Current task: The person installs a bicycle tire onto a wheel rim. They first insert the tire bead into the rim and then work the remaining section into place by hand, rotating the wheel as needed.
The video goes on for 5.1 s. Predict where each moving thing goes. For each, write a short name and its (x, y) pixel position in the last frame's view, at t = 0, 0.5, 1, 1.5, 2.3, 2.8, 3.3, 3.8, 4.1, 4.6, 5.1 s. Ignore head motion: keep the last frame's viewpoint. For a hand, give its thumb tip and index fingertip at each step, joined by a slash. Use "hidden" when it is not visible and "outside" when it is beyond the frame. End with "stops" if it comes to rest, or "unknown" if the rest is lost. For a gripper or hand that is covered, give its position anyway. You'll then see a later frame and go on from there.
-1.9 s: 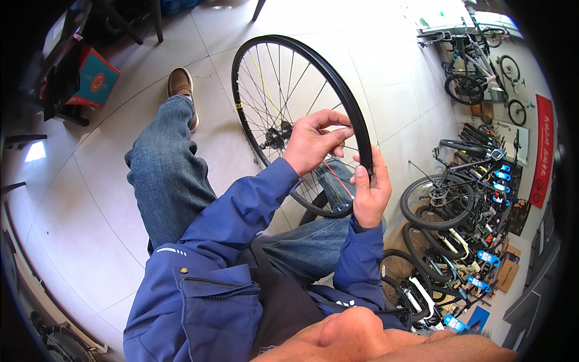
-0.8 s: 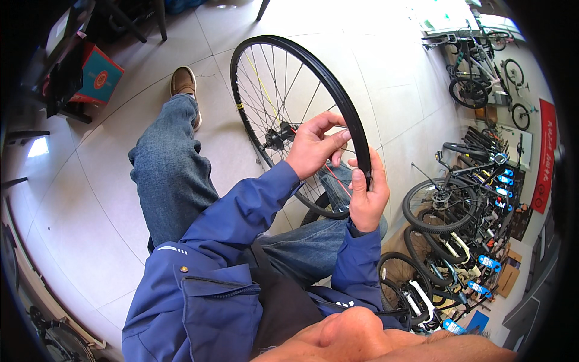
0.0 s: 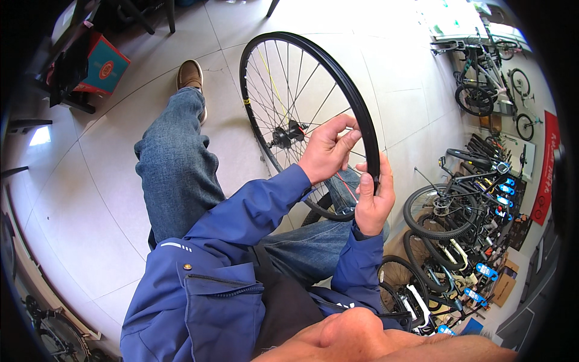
left hand: (360, 134)/(362, 133) (359, 136)/(360, 131) (357, 136)/(359, 132) (357, 136)/(357, 131) (356, 133)/(358, 128) (350, 130)/(353, 127) (349, 132)/(351, 128) (344, 132)/(349, 129) (341, 128)/(342, 123) (338, 113)/(333, 105) (342, 110)/(337, 106)

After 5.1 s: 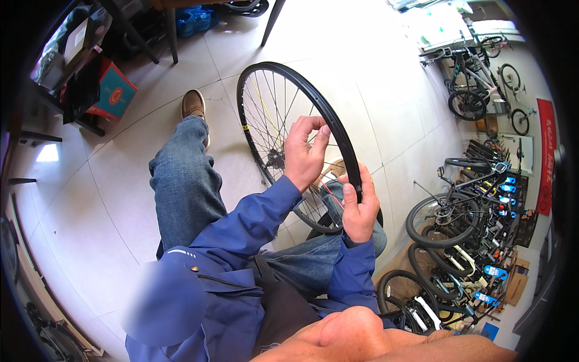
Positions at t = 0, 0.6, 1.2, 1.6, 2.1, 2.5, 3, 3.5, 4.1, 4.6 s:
left hand: (328, 129)/(324, 126) (326, 129)/(324, 126) (320, 128)/(321, 127) (313, 111)/(308, 105) (311, 113)/(307, 106) (306, 113)/(304, 107) (289, 99)/(286, 94) (297, 93)/(294, 90) (294, 92)/(295, 93) (298, 118)/(299, 112)

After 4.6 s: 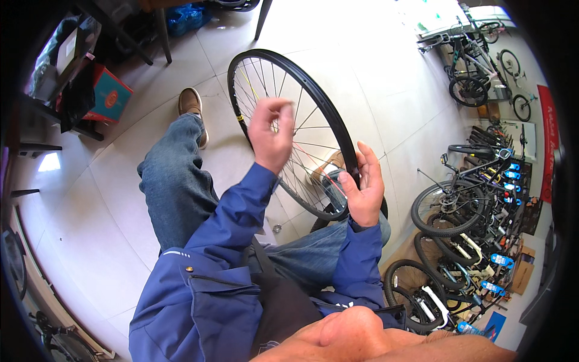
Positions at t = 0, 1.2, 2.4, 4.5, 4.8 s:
left hand: (291, 109)/(292, 103) (305, 115)/(303, 107) (297, 112)/(298, 106) stops
right hand: (341, 172)/(359, 142) (325, 179)/(337, 158) (317, 179)/(326, 160) stops

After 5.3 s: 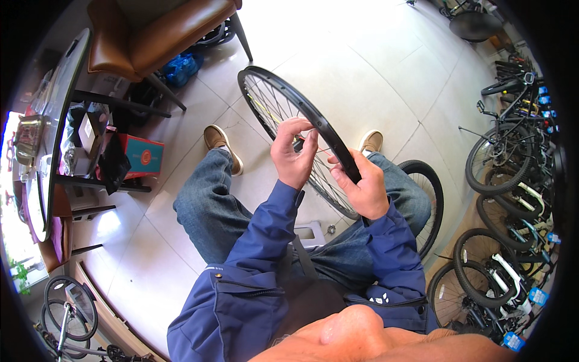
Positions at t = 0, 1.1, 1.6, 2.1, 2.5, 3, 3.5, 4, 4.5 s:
left hand: (314, 133)/(309, 124) (320, 131)/(321, 128) (317, 138)/(310, 128) (312, 130)/(309, 128) (303, 121)/(304, 117) (300, 121)/(303, 119) (299, 121)/(298, 118) (319, 137)/(313, 128) (311, 130)/(309, 126)
right hand: (334, 172)/(336, 151) (335, 174)/(335, 153) (336, 171)/(342, 149) (330, 169)/(340, 139) (332, 174)/(344, 143) (332, 174)/(341, 149) (332, 174)/(340, 152) (333, 171)/(337, 151) (330, 176)/(340, 141)

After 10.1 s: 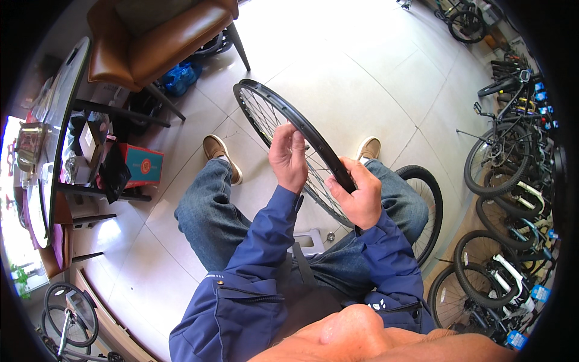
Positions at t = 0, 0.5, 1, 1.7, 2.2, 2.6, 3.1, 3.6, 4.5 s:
left hand: (304, 135)/(300, 129) (302, 134)/(301, 130) (301, 134)/(299, 129) (301, 135)/(299, 129) (299, 133)/(303, 129) (319, 153)/(314, 145) (304, 142)/(306, 140) (298, 135)/(298, 131) (300, 134)/(298, 129)

